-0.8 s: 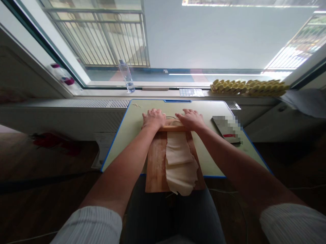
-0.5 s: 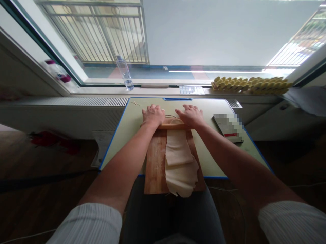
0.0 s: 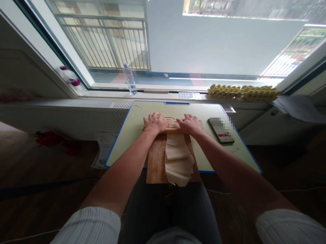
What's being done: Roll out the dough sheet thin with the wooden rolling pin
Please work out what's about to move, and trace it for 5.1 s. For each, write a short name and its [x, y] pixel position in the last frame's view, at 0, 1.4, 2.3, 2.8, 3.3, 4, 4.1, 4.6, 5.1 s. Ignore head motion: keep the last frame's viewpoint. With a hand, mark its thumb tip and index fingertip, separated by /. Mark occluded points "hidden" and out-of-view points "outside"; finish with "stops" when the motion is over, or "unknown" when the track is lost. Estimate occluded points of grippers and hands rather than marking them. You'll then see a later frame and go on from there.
wooden rolling pin: [172, 130] [171, 129] [172, 128] [172, 131] [169, 125] [168, 123] [168, 123] [170, 126] [170, 128]
left hand: [165, 119]/[163, 117] [165, 116]/[162, 115] [163, 113]/[162, 115] [168, 123]/[165, 119] [167, 115]/[165, 113] [166, 109]/[163, 110] [166, 109]/[163, 111] [166, 115]/[163, 113] [166, 118]/[164, 116]
right hand: [178, 118]/[184, 115] [176, 115]/[181, 113] [175, 114]/[183, 113] [178, 123]/[184, 118] [173, 114]/[180, 111] [173, 108]/[179, 109] [173, 108]/[179, 108] [176, 114]/[181, 111] [176, 119]/[182, 114]

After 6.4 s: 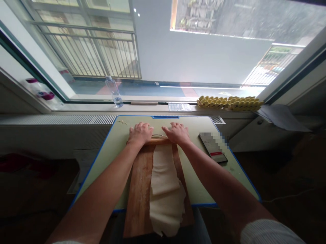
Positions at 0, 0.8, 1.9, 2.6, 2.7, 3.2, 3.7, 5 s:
wooden rolling pin: [156, 141] [160, 153] [158, 139] [159, 142] [159, 143] [159, 150] [160, 166] [159, 149]
left hand: [152, 127]/[149, 126] [153, 147]/[149, 140] [151, 125]/[148, 123] [152, 130]/[150, 127] [152, 131]/[150, 127] [152, 141]/[150, 136] [149, 167]/[150, 160] [154, 135]/[151, 130]
right hand: [163, 126]/[171, 124] [168, 146]/[174, 142] [162, 124]/[169, 122] [162, 128]/[171, 124] [163, 130]/[172, 125] [167, 141]/[174, 136] [172, 163]/[175, 157] [166, 129]/[173, 127]

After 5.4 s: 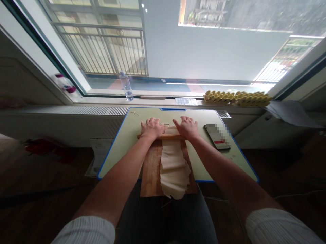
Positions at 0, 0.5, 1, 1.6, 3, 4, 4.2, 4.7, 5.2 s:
wooden rolling pin: [167, 137] [168, 144] [168, 149] [167, 138] [167, 153] [166, 137] [165, 136] [166, 137] [167, 145]
left hand: [163, 124]/[160, 121] [163, 135]/[159, 129] [162, 143]/[158, 134] [164, 127]/[159, 122] [163, 148]/[159, 139] [163, 126]/[159, 122] [163, 123]/[159, 120] [164, 124]/[160, 121] [163, 139]/[158, 131]
right hand: [174, 120]/[180, 119] [177, 135]/[181, 129] [176, 141]/[180, 133] [175, 123]/[180, 120] [178, 146]/[181, 137] [171, 124]/[178, 119] [171, 120]/[178, 116] [171, 122]/[178, 119] [175, 139]/[180, 132]

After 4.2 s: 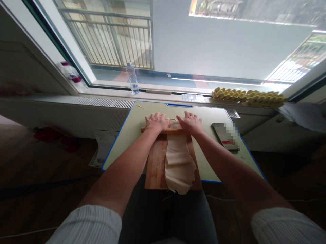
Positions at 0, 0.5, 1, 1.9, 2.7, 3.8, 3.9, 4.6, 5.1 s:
wooden rolling pin: [171, 131] [171, 133] [172, 141] [170, 130] [172, 136] [171, 135] [171, 133] [171, 133] [172, 144]
left hand: [169, 118]/[165, 115] [170, 120]/[166, 116] [169, 135]/[164, 126] [168, 116]/[164, 113] [169, 125]/[165, 120] [170, 123]/[165, 118] [171, 120]/[166, 115] [171, 121]/[166, 116] [169, 140]/[165, 130]
right hand: [178, 115]/[185, 113] [178, 118]/[185, 115] [182, 136]/[187, 128] [178, 113]/[185, 111] [180, 123]/[188, 119] [180, 125]/[183, 119] [180, 122]/[182, 117] [181, 121]/[186, 118] [183, 140]/[189, 133]

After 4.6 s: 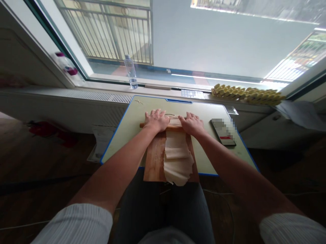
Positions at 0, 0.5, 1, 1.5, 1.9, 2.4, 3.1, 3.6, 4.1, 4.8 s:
wooden rolling pin: [170, 128] [171, 139] [170, 132] [170, 127] [170, 124] [170, 130] [174, 144] [174, 140] [174, 135] [175, 131]
left hand: [170, 116]/[165, 111] [168, 135]/[164, 125] [168, 122]/[165, 116] [171, 114]/[166, 109] [170, 107]/[167, 103] [168, 131]/[168, 124] [164, 137]/[163, 131] [165, 132]/[164, 123] [166, 125]/[165, 117] [170, 116]/[166, 113]
right hand: [180, 116]/[185, 113] [181, 135]/[188, 128] [181, 124]/[183, 122] [179, 115]/[182, 112] [178, 109]/[184, 108] [184, 134]/[183, 128] [187, 139]/[188, 140] [186, 130]/[187, 125] [185, 123]/[187, 120] [185, 111]/[190, 114]

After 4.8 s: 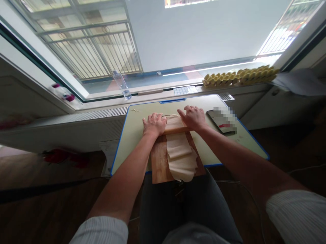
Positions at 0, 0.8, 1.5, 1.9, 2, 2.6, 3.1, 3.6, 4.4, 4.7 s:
left hand: [165, 118]/[162, 115] [164, 127]/[161, 123] [164, 118]/[160, 118] [162, 111]/[159, 114] [162, 111]/[159, 115] [164, 117]/[160, 115] [165, 124]/[160, 121] [165, 115]/[160, 112] [165, 112]/[160, 112] [166, 118]/[161, 115]
right hand: [179, 110]/[185, 111] [182, 125]/[184, 123] [177, 116]/[181, 114] [175, 109]/[181, 109] [175, 108]/[181, 108] [179, 115]/[184, 114] [181, 124]/[186, 121] [177, 114]/[182, 112] [176, 111]/[182, 110] [179, 118]/[184, 116]

